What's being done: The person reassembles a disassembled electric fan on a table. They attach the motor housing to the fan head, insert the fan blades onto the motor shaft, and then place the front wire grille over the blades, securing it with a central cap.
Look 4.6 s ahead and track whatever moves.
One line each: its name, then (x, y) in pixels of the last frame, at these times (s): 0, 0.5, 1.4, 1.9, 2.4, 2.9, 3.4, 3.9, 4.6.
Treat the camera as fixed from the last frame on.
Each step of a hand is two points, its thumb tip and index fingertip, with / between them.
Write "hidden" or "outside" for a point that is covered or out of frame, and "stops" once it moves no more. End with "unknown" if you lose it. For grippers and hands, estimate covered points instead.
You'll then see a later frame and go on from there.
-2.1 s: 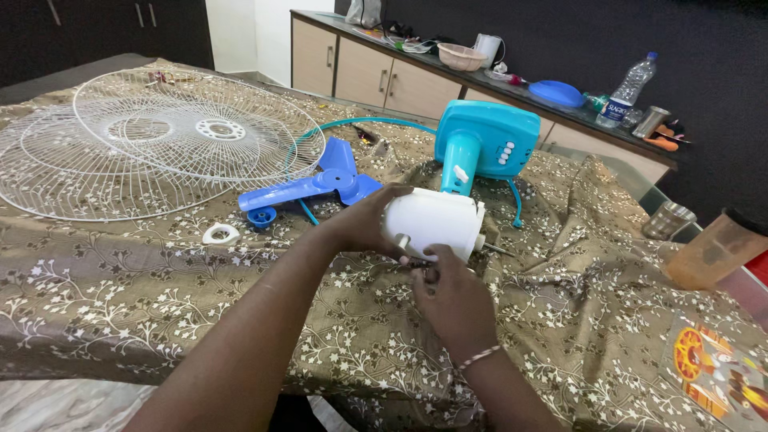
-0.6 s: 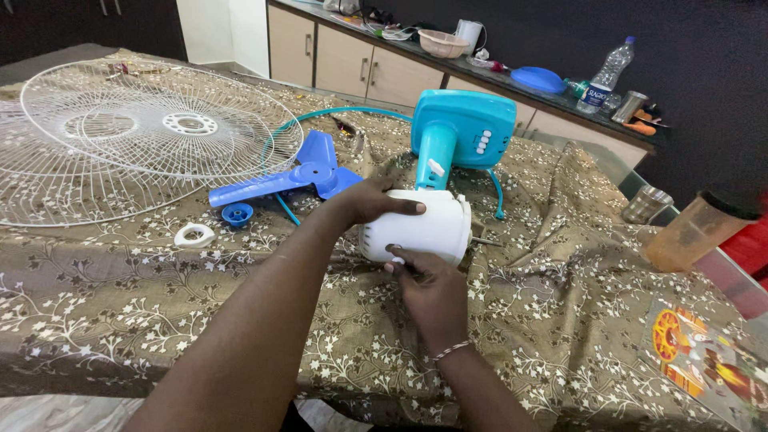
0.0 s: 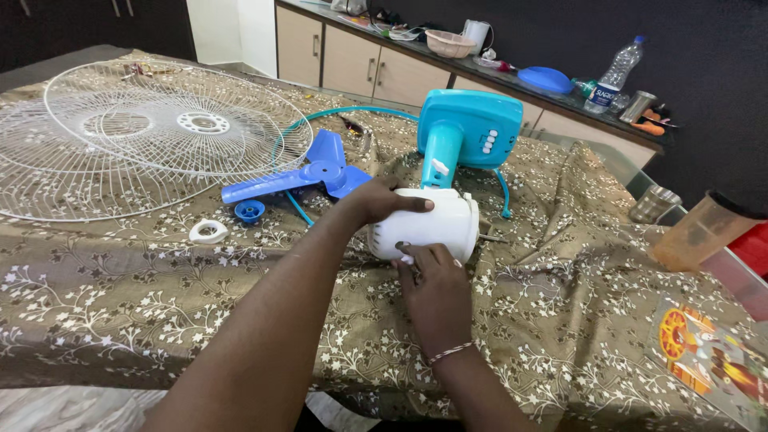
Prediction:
right hand: (395, 263)/(408, 255) (394, 254)/(414, 267) (388, 261)/(405, 271) (394, 256)/(381, 266) (395, 248)/(387, 260) (394, 250)/(376, 262) (403, 260)/(389, 277) (399, 264)/(388, 279) (390, 264)/(397, 250)

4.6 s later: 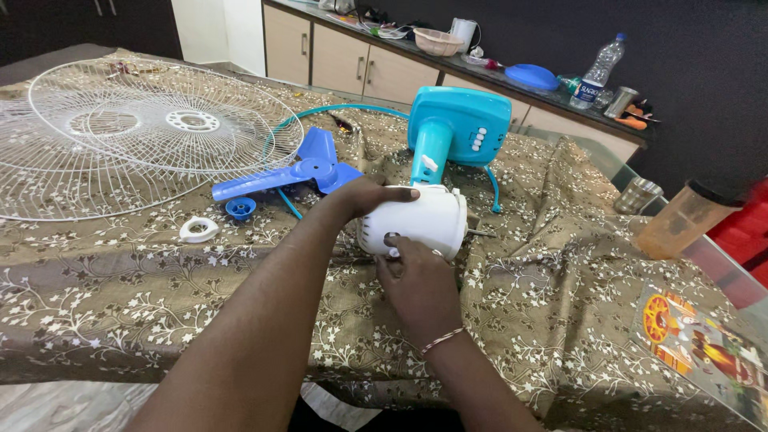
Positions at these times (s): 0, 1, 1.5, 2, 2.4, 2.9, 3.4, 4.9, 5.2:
small white oscillation knob: (394, 251) (385, 243) (388, 243) (379, 242) (380, 234) (378, 236) (397, 241) (415, 255) (417, 254)
left hand: (412, 196)/(393, 197) (411, 199)/(394, 202) (411, 200)/(390, 200) (408, 197)/(394, 200) (410, 196)/(390, 197) (410, 196)/(389, 196) (410, 197)/(389, 198) (374, 264)/(388, 240) (382, 265)/(383, 245)
right hand: (383, 256)/(389, 241) (376, 247)/(385, 259) (401, 240)/(386, 250) (376, 249)/(366, 259) (366, 255)/(368, 256) (369, 247)/(378, 224) (401, 246)/(395, 241) (423, 254)/(419, 250) (423, 252)/(419, 250)

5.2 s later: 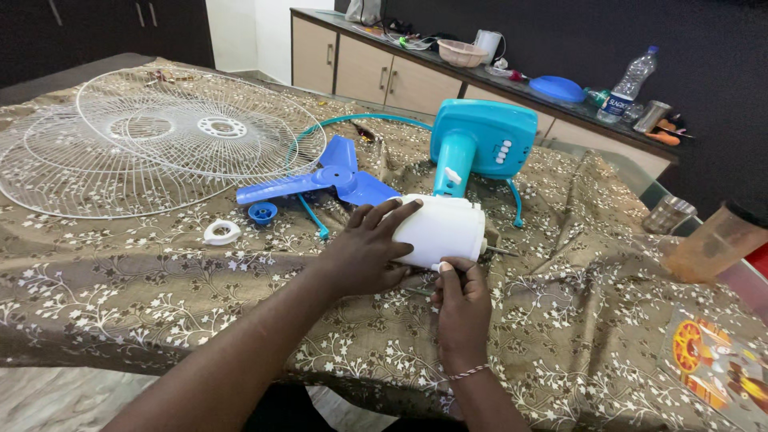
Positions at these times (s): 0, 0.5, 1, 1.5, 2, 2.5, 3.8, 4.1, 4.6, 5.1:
teal fan body with white motor housing: (451, 184) (453, 185) (453, 184) (457, 183) (451, 186) (451, 186) (448, 183) (448, 182) (444, 179) (425, 162)
small white oscillation knob: (438, 266) (437, 268) (438, 268) (433, 263) (407, 258) (404, 251) (391, 235) stops
left hand: (403, 277)/(403, 256) (408, 262)/(396, 252) (405, 266)/(397, 253) (390, 266)/(393, 250) (391, 270)/(402, 247) (390, 267)/(392, 244) (242, 241)/(230, 213) (242, 241)/(226, 216) (235, 239)/(220, 218) (243, 234)/(231, 205)
right hand: (445, 265)/(440, 263) (443, 269)/(439, 265) (443, 269)/(439, 265) (433, 268)/(431, 265) (408, 263)/(411, 262) (408, 257)/(416, 257) (436, 274)/(469, 204) (454, 285)/(466, 196) (440, 276)/(453, 202) (409, 254)/(415, 183)

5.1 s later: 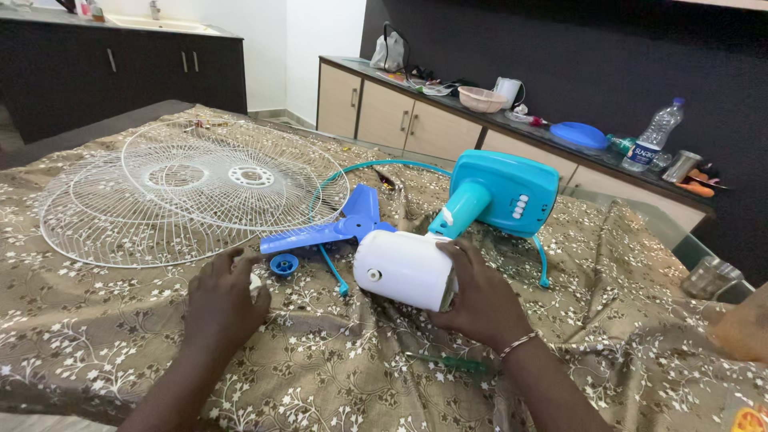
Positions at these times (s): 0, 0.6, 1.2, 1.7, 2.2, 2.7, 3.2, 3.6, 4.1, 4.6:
teal fan body with white motor housing: (449, 223) (445, 214) (447, 217) (452, 223) (456, 227) (458, 240) (473, 228) (499, 206) (505, 216) (502, 218)
left hand: (263, 290)/(253, 261) (408, 307)/(402, 224) (392, 291)/(405, 236) (392, 298)/(410, 246) (397, 300)/(414, 246) (391, 288)/(416, 253) (398, 291)/(412, 229) (413, 226)/(405, 173) (419, 211)/(409, 172) (414, 213)/(405, 179)
right hand: (432, 318)/(439, 245) (425, 303)/(428, 228) (459, 260)/(468, 221) (522, 240)/(574, 217) (523, 235)/(565, 214) (542, 226)/(557, 218) (580, 223)/(602, 221) (607, 230)/(643, 238) (617, 244)/(659, 254) (565, 262)/(610, 262)

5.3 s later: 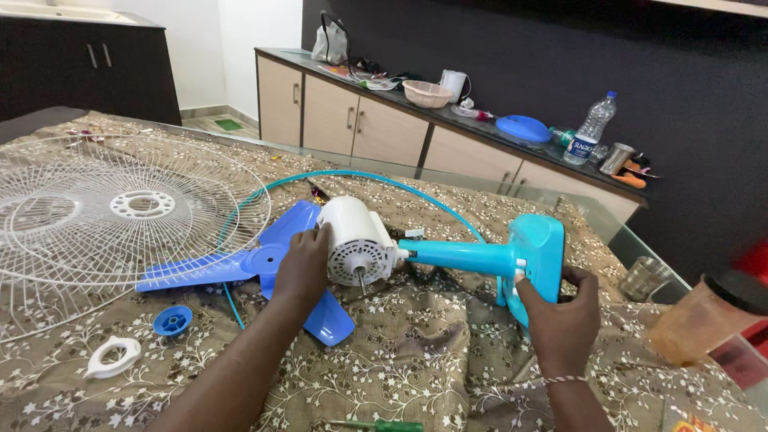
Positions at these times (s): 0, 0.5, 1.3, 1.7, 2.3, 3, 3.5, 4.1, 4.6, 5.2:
white wire grille with small slotted hub: (142, 204) (142, 204) (142, 204) (142, 204) (142, 204) (142, 204) (142, 204) (126, 195) (147, 175) (233, 200)
left hand: (319, 261)/(326, 227) (305, 286)/(301, 259) (262, 284)/(259, 263) (262, 292)/(260, 275) (262, 286)/(261, 273) (254, 278)/(254, 264) (210, 283)/(214, 254) (184, 268)/(189, 262) (202, 261)/(188, 256) (248, 289)/(234, 276)
right hand: (520, 279)/(563, 275) (511, 305)/(563, 294) (395, 314)/(400, 289) (349, 300)/(345, 260) (354, 300)/(344, 271) stops

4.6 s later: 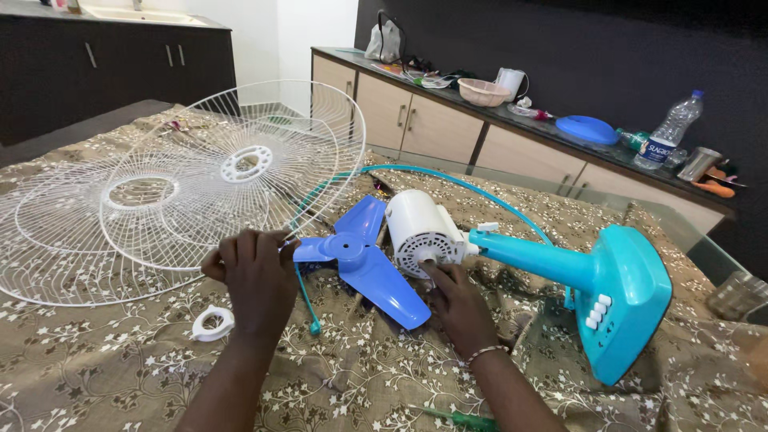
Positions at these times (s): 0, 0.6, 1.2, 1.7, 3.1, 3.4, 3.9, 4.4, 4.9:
teal fan body with white motor housing: (502, 250) (502, 250) (502, 250) (498, 248) (560, 250) (549, 253) (550, 256) (546, 252) (559, 263)
white wire grille with small slotted hub: (246, 163) (321, 189) (299, 185) (280, 187) (286, 188) (294, 187) (307, 189) (316, 194) (324, 206)
left hand: (296, 246)/(285, 241) (338, 275)/(327, 262) (271, 251)/(193, 238) (268, 248)/(213, 250) (266, 243)/(221, 244) (264, 243)/(223, 244) (265, 245)/(228, 240) (293, 241)/(216, 219) (485, 239)/(470, 201)
right hand: (433, 294)/(422, 263) (432, 291)/(423, 264) (433, 294)/(423, 264) (434, 281)/(413, 256) (461, 214)/(457, 218) (452, 216)/(445, 206) (457, 229)/(453, 215) (460, 227)/(454, 212) (487, 245)/(505, 214)

